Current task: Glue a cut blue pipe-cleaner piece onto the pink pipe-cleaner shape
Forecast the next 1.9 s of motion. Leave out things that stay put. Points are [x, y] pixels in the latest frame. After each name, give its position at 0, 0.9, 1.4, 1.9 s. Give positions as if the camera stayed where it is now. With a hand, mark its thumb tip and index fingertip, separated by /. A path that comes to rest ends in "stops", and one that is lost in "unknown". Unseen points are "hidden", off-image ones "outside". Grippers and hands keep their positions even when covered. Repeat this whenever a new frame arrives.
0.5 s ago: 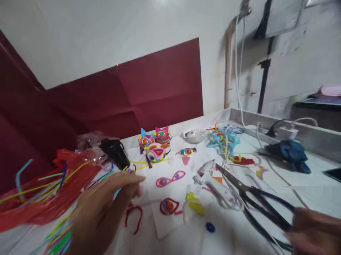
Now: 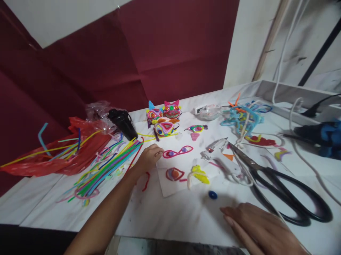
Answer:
right hand: [249, 228]/[225, 221] [238, 216]/[220, 216] unknown

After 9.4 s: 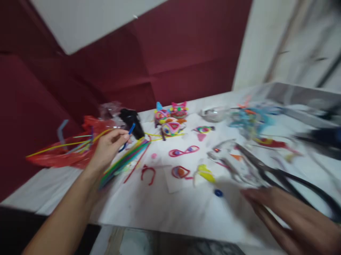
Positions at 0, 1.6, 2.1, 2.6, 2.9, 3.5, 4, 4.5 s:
large black-handled scissors: [274, 175] [310, 167] [249, 193] [245, 191] [243, 190] [250, 194] [285, 187] [277, 181]
blue pipe cleaner: [128, 137] [168, 134] [182, 133] [186, 142] [188, 143] [191, 146] [177, 146] [169, 154]
left hand: [131, 137]/[128, 136] [170, 134]/[164, 135] [186, 130]/[179, 132] [195, 139]/[188, 141] [198, 141]/[191, 144] [204, 144]/[195, 146] [189, 147]/[180, 144] unknown
right hand: [255, 215]/[243, 201] [294, 181]/[293, 161] [268, 212]/[231, 189] unknown

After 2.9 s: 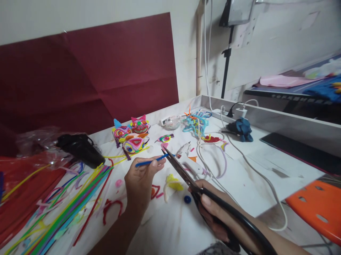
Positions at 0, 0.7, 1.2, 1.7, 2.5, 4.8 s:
large black-handled scissors: [201, 196] [206, 197] [224, 179] [221, 173] [229, 181] [215, 182]
white hot glue gun: [186, 156] [186, 156] [186, 156] [186, 156] [186, 156] [161, 153]
blue pipe cleaner: [152, 161] [155, 162] [142, 167] [135, 181] [124, 209] [124, 209]
left hand: [157, 159]/[152, 163] [163, 161]/[156, 164] [151, 167]/[143, 165] unknown
right hand: [198, 195]/[194, 202] [199, 198]/[199, 206] [213, 180]/[214, 178] [224, 178]/[218, 166] [235, 187]/[225, 172] [173, 164]/[169, 159]

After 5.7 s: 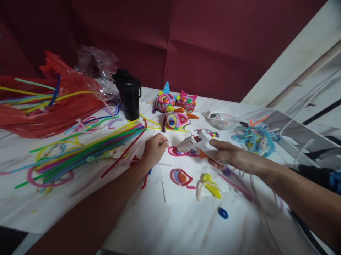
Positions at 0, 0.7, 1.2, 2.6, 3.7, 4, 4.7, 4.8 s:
white hot glue gun: [198, 144] [198, 142] [197, 141] [202, 140] [207, 138] [212, 137] [227, 136] [235, 137]
right hand: [209, 158]/[207, 156] [211, 158]/[209, 155] [213, 158]/[210, 154] [213, 158]/[212, 156] [215, 158]/[216, 152] [220, 157]/[218, 150] [229, 156]/[231, 152] [236, 156]/[237, 152]

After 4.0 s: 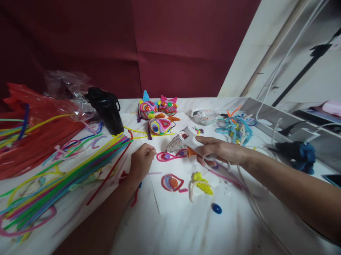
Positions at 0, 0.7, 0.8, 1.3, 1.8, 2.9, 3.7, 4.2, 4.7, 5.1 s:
white hot glue gun: [186, 140] [194, 138] [199, 137] [234, 149] [226, 156] stops
tiny blue pipe-cleaner piece: hidden [156, 151] [157, 151] [162, 150] [164, 154] [165, 152] stops
left hand: [154, 151]/[154, 152] [156, 150]/[155, 149] [156, 150]/[155, 149] [159, 151]/[157, 150] [163, 154]/[162, 154] [166, 153]/[163, 152] [166, 152]/[165, 151] [164, 153]/[160, 149] stops
right hand: [200, 157]/[199, 150] [208, 154]/[210, 149] [213, 153]/[215, 148] [252, 173]/[240, 157] [218, 165]/[213, 162] [169, 151]/[167, 147] [171, 151]/[168, 147] [165, 155]/[161, 154] stops

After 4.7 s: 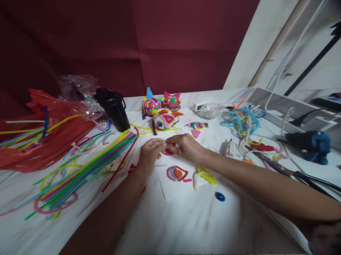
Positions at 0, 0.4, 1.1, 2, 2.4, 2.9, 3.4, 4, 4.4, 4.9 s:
tiny blue pipe-cleaner piece: [166, 144] [168, 144] [171, 149] [169, 150] [170, 150] hidden hidden hidden hidden hidden
left hand: [168, 145]/[163, 142] [167, 145]/[163, 142] [163, 144]/[160, 142] [160, 150]/[166, 148] [162, 152]/[167, 154] [163, 152]/[165, 156] stops
right hand: [168, 147]/[165, 148] [169, 146]/[165, 146] [171, 149]/[170, 149] [171, 153]/[172, 151] [173, 152]/[172, 149] [181, 153]/[172, 152] [179, 151]/[169, 151] stops

